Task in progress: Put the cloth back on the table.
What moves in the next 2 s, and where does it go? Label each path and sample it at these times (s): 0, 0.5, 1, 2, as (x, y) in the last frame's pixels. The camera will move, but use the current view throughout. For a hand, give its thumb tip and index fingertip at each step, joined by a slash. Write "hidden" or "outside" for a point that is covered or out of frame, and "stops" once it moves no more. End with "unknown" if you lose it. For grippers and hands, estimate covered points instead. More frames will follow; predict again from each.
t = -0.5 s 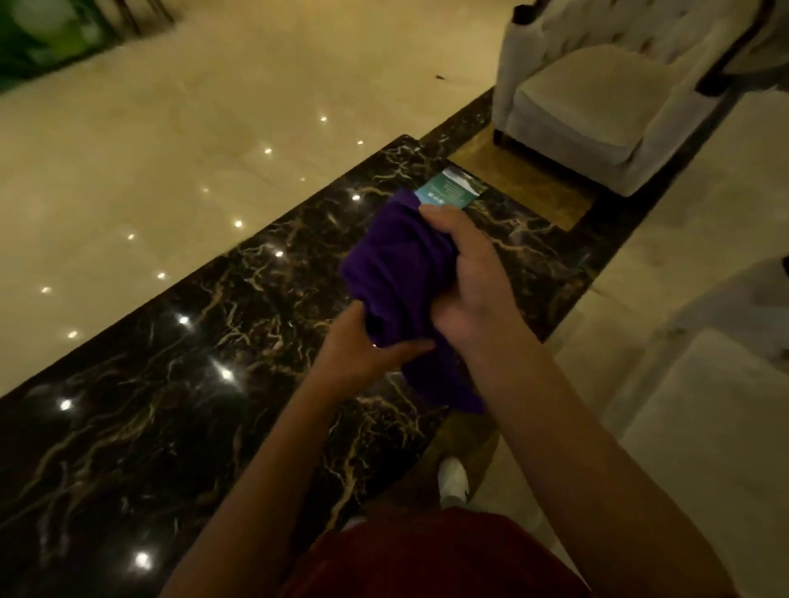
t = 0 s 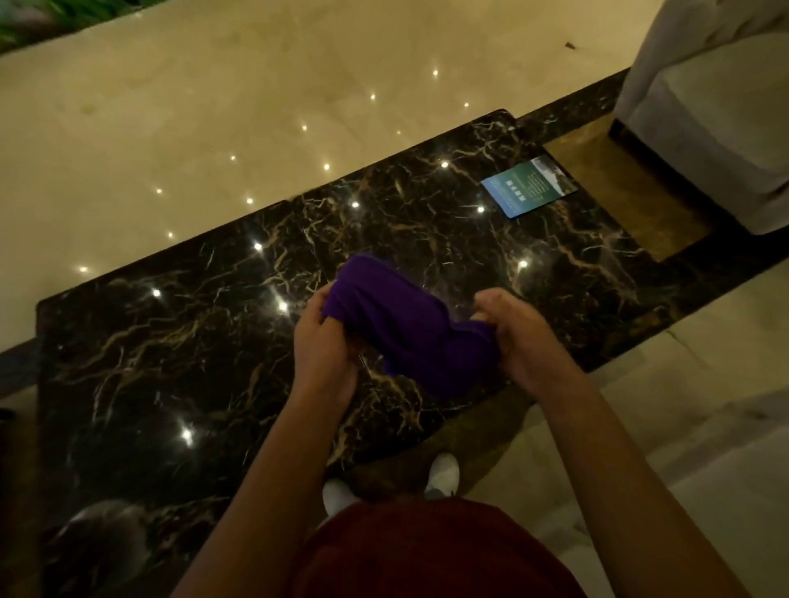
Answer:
purple cloth: (409, 325) (365, 359) (350, 373) (359, 382)
left hand: (344, 301)/(353, 284) (338, 367)/(336, 329) (326, 370)/(322, 363) (332, 390)/(317, 382)
right hand: (473, 297)/(473, 309) (377, 357)/(376, 340) (354, 372)/(355, 366) (386, 367)/(384, 356)

